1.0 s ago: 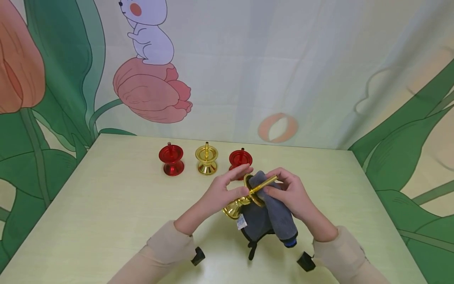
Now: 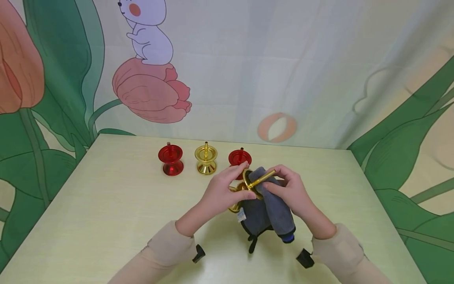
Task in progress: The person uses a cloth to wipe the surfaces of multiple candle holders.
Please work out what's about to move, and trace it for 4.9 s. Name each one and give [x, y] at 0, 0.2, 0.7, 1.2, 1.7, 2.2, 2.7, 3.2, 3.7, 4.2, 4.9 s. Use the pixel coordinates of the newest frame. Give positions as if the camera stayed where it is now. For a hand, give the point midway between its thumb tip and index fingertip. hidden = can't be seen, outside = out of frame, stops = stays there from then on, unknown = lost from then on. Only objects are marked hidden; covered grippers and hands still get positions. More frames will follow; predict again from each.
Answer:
gold candle holder: [247, 188] [247, 184] [247, 192] [243, 189] [231, 172] [232, 171] [240, 181] [246, 189] [246, 186] stops
dark gray cloth: [269, 210] [268, 208] [273, 208] [271, 190] [259, 185] [252, 193] [254, 199] [259, 205] [260, 205] [260, 205] [260, 202]
left hand: [251, 176] [251, 175] [253, 184] [246, 177] [230, 160] [230, 160] [237, 168] [244, 174] [237, 165] [244, 170] [238, 166]
right hand: [261, 177] [262, 175] [260, 180] [267, 166] [265, 174] [254, 182] [252, 180] [254, 180] stops

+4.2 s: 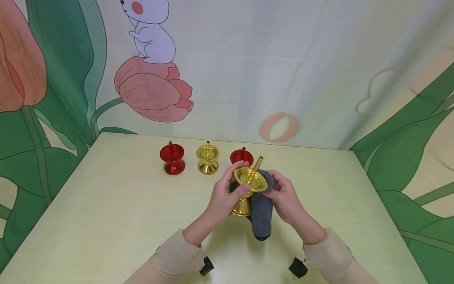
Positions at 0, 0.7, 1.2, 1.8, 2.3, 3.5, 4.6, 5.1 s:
gold candle holder: [248, 186] [246, 183] [247, 184] [249, 187] [248, 189] [249, 181] [260, 198] [258, 192]
dark gray cloth: [262, 205] [262, 202] [263, 203] [266, 203] [266, 204] [268, 196] [293, 196] [346, 186]
left hand: [247, 170] [240, 167] [246, 170] [244, 173] [242, 170] [249, 175] [259, 189] [258, 184]
right hand: [257, 180] [259, 179] [257, 181] [259, 181] [258, 183] [260, 179] [288, 179] [341, 165]

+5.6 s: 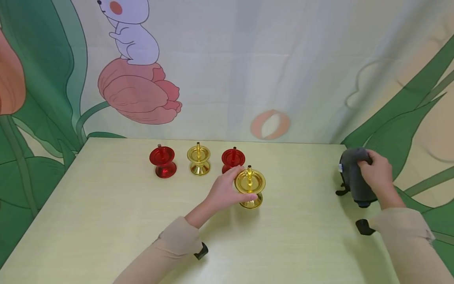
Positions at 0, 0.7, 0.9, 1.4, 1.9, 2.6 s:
gold candle holder: [250, 187] [260, 181] [261, 176] [264, 171] [265, 167] [268, 164]
dark gray cloth: [327, 182] [318, 182] [315, 182] [316, 180] stops
left hand: [250, 179] [259, 175] [260, 170] [262, 166] [263, 163] [265, 159]

